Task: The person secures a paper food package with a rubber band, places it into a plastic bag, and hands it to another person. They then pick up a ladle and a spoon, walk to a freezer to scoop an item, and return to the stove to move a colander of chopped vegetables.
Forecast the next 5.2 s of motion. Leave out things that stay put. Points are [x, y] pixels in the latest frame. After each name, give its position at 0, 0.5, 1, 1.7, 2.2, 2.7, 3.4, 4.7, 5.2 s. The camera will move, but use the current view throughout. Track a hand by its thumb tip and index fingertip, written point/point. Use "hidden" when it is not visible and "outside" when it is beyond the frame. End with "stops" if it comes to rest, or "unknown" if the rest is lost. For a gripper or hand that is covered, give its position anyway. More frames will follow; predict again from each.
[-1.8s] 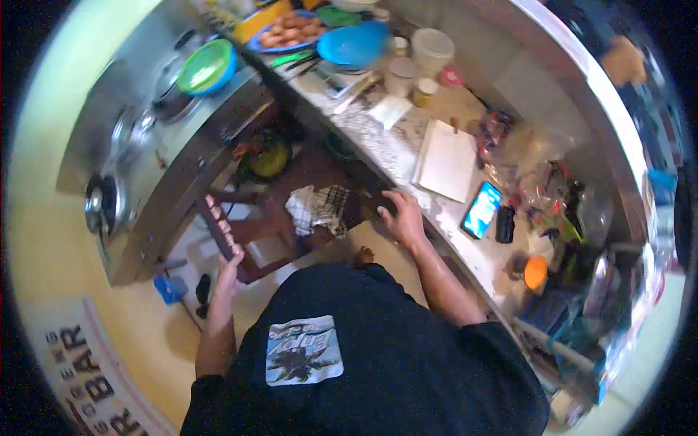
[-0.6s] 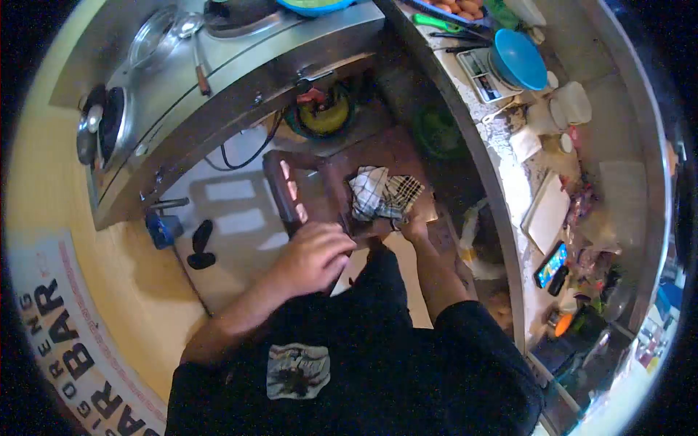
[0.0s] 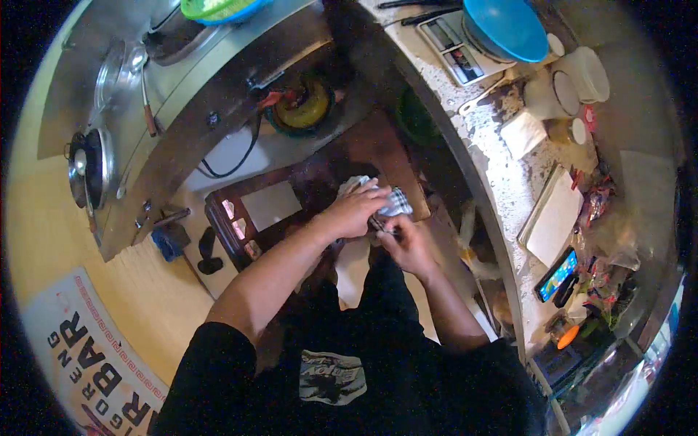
brown wooden chair: [311, 196] [311, 196] [311, 196] [311, 196] [338, 191] [353, 173] [353, 173] hidden hidden
checkered cloth: [382, 202] [393, 287] [372, 335] [390, 165] [391, 115] [391, 115] hidden hidden hidden
long all-metal ladle: [84, 180] [84, 180] [84, 180] [84, 180] [84, 180] [84, 180] [84, 180] [122, 349] [209, 406]
small metal spoon: [124, 185] [124, 185] [124, 185] [124, 185] [124, 185] [124, 185] [124, 185] [108, 270] [165, 363]
left hand: [370, 216]/[388, 191] [362, 278]/[403, 234] [344, 337]/[346, 310] [388, 103]/[384, 95] [328, 141]/[327, 116] [201, 287]/[171, 266] [135, 303]/[138, 293] [139, 351]/[148, 352] [204, 392]/[210, 388]
right hand: [382, 230]/[388, 228] [411, 293]/[401, 259] [419, 363]/[420, 336] [443, 192]/[454, 186] [420, 194]/[433, 183] [322, 169]/[336, 140] [111, 197]/[112, 189] [101, 261]/[103, 264] [149, 330]/[151, 330]

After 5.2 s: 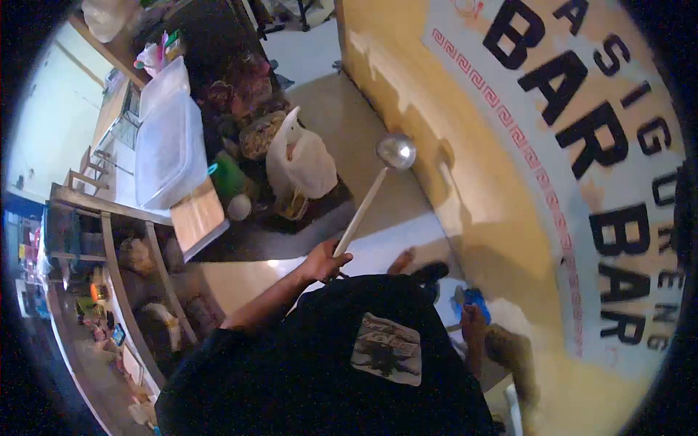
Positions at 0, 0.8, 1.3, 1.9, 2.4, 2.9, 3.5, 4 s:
long all-metal ladle: [373, 191] [338, 50] [300, 6] outside outside outside outside outside
small metal spoon: [437, 286] [382, 55] [324, 4] outside outside outside outside outside
left hand: [350, 254]/[342, 254] [346, 83]/[345, 95] [300, 26]/[297, 35] outside outside outside outside outside
right hand: [464, 312]/[466, 304] [393, 54]/[388, 53] outside/[330, 2] outside outside outside outside outside

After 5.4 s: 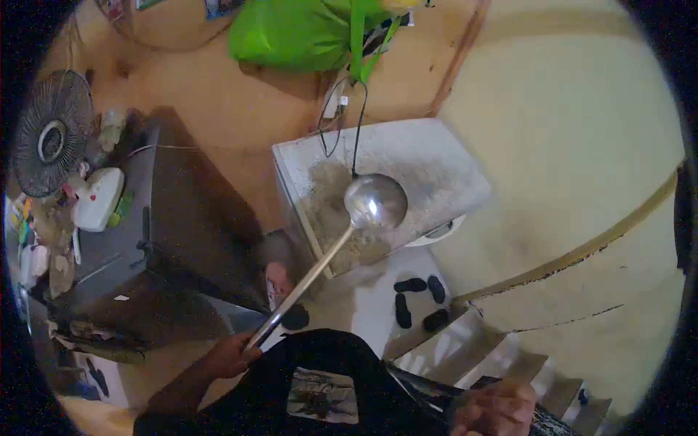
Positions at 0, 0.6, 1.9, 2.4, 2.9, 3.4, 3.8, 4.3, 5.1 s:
long all-metal ladle: [334, 251] [324, 259] [295, 303] [264, 421] [232, 423] [168, 421] [132, 410] [113, 422] hidden
small metal spoon: hidden [363, 242] [291, 310] [159, 435] hidden hidden hidden hidden hidden
left hand: [263, 350]/[264, 337] [252, 358]/[254, 344] [278, 402]/[273, 391] outside outside outside outside outside unknown
right hand: [449, 422]/[461, 431] [386, 260]/[382, 255] [357, 298]/[346, 291] outside [189, 430]/[185, 420] unknown

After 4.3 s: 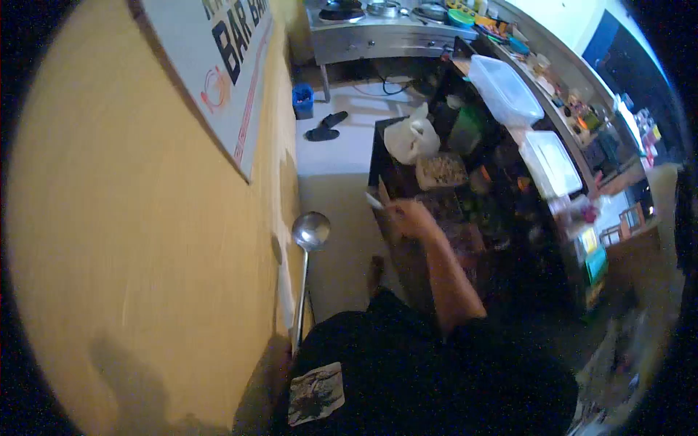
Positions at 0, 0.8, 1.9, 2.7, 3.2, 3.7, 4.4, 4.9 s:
long all-metal ladle: [305, 267] [303, 48] [340, 12] stops
small metal spoon: [378, 204] [374, 58] [395, 12] [407, 22] stops
green colander of chopped vegetables: [460, 17] [460, 17] [460, 17] [460, 17] [460, 17] [463, 18] [466, 14] [470, 2]
left hand: [299, 339]/[298, 338] [314, 49]/[312, 52] [344, 8]/[343, 10] outside outside outside outside [407, 12]/[405, 17]
right hand: [393, 210]/[392, 206] [383, 66]/[382, 64] [401, 14]/[402, 15] [412, 23]/[412, 23] [467, 16]/[468, 21] [473, 22]/[475, 25] [473, 18]/[474, 21] [478, 7]/[480, 8]

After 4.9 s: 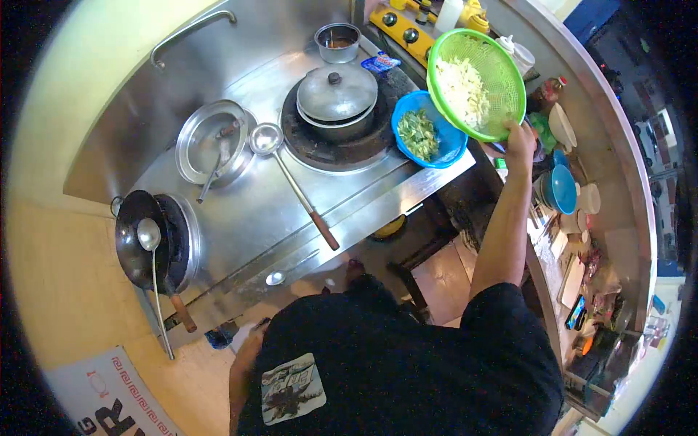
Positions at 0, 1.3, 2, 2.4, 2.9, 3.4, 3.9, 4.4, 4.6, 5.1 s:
green colander of chopped vegetables: [476, 85] [321, 188] stops
wooden-handled ladle: [292, 182] [292, 182] [258, 188] [259, 161] [356, 61] [361, 42] [298, 103] [216, 175] [205, 161] [231, 149]
left hand: [273, 328]/[275, 320] [260, 299]/[257, 292] [265, 248]/[260, 240] [279, 250]/[268, 233] [279, 352]/[279, 323] [279, 367]/[276, 356] [281, 372]/[279, 365] [261, 389]/[264, 384] [261, 399]/[263, 394] [304, 392]/[300, 385]
right hand: [506, 122]/[507, 113] [357, 195]/[362, 181] [347, 264]/[358, 232] [260, 232]/[254, 226] [361, 90]/[360, 95] [375, 72]/[377, 68] [321, 136]/[313, 139] [223, 205]/[226, 179] [206, 196]/[209, 175] [237, 157]/[236, 159]

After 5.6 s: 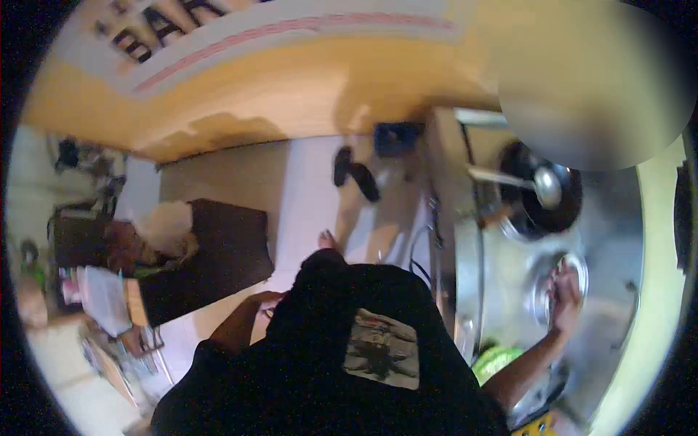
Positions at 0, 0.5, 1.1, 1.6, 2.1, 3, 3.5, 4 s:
left hand: [298, 286]/[298, 287] [237, 258]/[244, 259] [161, 224]/[167, 226] [206, 224]/[214, 224] [234, 199]/[243, 202] [149, 182]/[162, 170] [102, 172]/[106, 176] [110, 185]/[120, 184]
right hand: [567, 272]/[564, 261] [362, 145]/[362, 136] [202, 115]/[198, 114] [150, 159]/[151, 159] [153, 219]/[149, 232] [146, 170]/[146, 175] [142, 153]/[143, 155] [132, 152]/[134, 150]

